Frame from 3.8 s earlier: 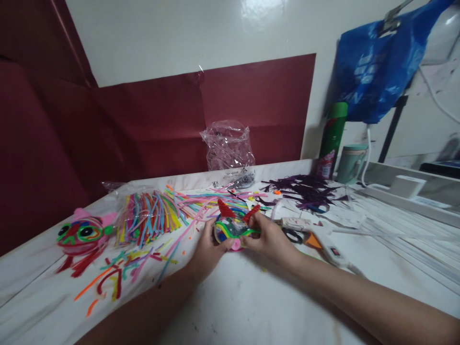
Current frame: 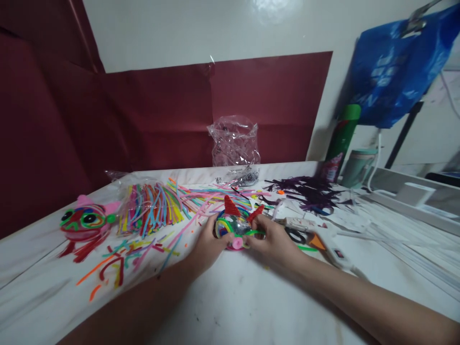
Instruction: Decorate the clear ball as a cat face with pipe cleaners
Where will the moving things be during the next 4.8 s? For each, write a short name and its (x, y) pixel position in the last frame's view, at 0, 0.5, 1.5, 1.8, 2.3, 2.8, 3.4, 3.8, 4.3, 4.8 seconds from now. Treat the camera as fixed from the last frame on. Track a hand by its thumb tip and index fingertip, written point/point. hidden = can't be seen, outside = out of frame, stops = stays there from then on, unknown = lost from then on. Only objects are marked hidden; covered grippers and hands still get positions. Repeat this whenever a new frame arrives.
green pipe cleaner: (254, 233) (306, 246) (305, 249) (307, 243) hidden hidden hidden hidden hidden hidden
left hand: (233, 235)/(225, 213) (235, 237)/(224, 213) (242, 238)/(225, 214) (236, 234)/(222, 212) (232, 233)/(221, 212) (232, 229)/(223, 212) (237, 233)/(223, 213) (221, 220)/(219, 210) (234, 232)/(220, 212) (225, 222)/(220, 211)
right hand: (248, 237)/(256, 233) (249, 229)/(255, 234) (249, 235)/(248, 239) (251, 228)/(251, 231) (251, 226)/(253, 230) (252, 224)/(255, 227) (251, 225)/(254, 229) (252, 222)/(256, 227) (251, 226)/(253, 230) (248, 221)/(255, 226)

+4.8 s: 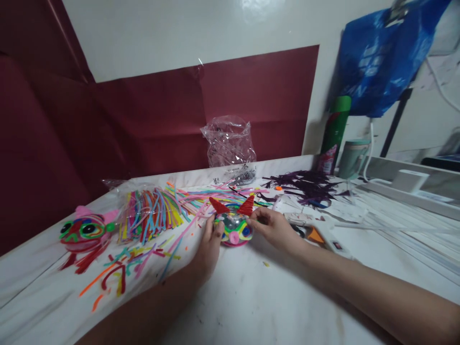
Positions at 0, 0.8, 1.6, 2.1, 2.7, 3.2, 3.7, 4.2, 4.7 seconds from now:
left hand: (222, 223)/(218, 212) (229, 228)/(222, 215) (229, 230)/(221, 214) (232, 241)/(220, 214) (225, 225)/(219, 212) (201, 212)/(201, 216) (201, 211)/(197, 222) (229, 232)/(222, 215) (230, 232)/(219, 208)

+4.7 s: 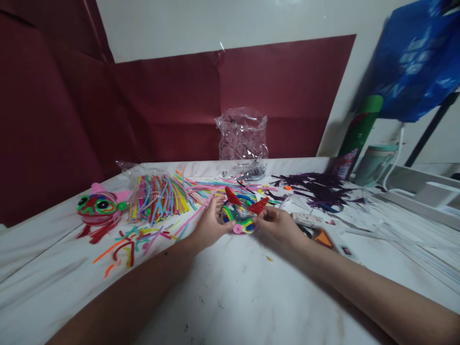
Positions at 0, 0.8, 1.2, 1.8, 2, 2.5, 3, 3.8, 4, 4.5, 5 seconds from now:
left hand: (236, 223)/(227, 199) (236, 221)/(228, 203) (236, 225)/(228, 202) (235, 222)/(228, 202) (233, 220)/(229, 202) (235, 221)/(228, 202) (231, 214)/(228, 203) (240, 222)/(232, 207) (240, 227)/(231, 206) (246, 233)/(230, 203) (246, 237)/(234, 208)
right hand: (251, 219)/(262, 223) (252, 215)/(263, 221) (249, 220)/(262, 225) (250, 219)/(262, 223) (252, 215)/(262, 222) (252, 216)/(263, 222) (256, 212)/(265, 219) (260, 205)/(267, 217) stops

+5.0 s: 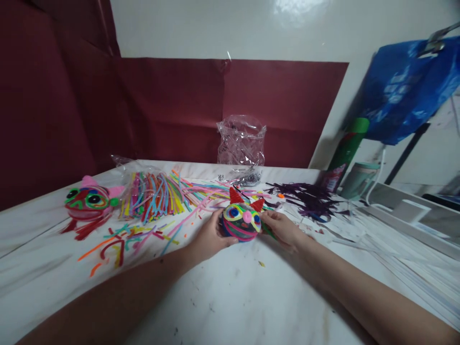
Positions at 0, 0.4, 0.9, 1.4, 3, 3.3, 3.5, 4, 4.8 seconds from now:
multicolored cat-face ball with red ears: (241, 220) (238, 221) (237, 226) (236, 227) (239, 232) (238, 231) (238, 230) stops
left hand: (240, 242)/(230, 212) (238, 240)/(230, 213) (218, 214)/(222, 212) (218, 216)/(221, 213) (219, 220)/(221, 225) (220, 219)/(222, 224) (220, 219)/(222, 223) (219, 216)/(223, 219) (221, 215)/(224, 220)

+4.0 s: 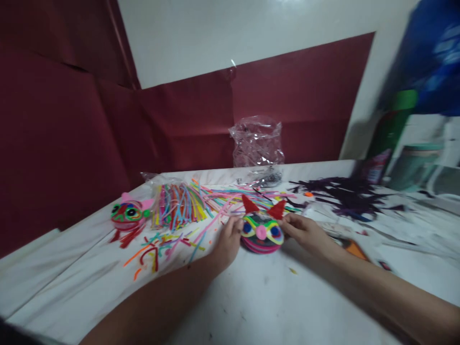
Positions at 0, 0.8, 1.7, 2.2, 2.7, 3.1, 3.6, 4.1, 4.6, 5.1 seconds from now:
left hand: (243, 220)/(247, 223) (245, 219)/(248, 223) (254, 227)/(245, 221) (252, 221)/(247, 220) (265, 235)/(247, 216) (253, 229)/(242, 213) unknown
right hand: (278, 221)/(289, 231) (277, 219)/(290, 228) (275, 222)/(288, 232) (275, 224)/(287, 232) (274, 230)/(284, 240) (276, 226)/(282, 231) (273, 230)/(284, 235) stops

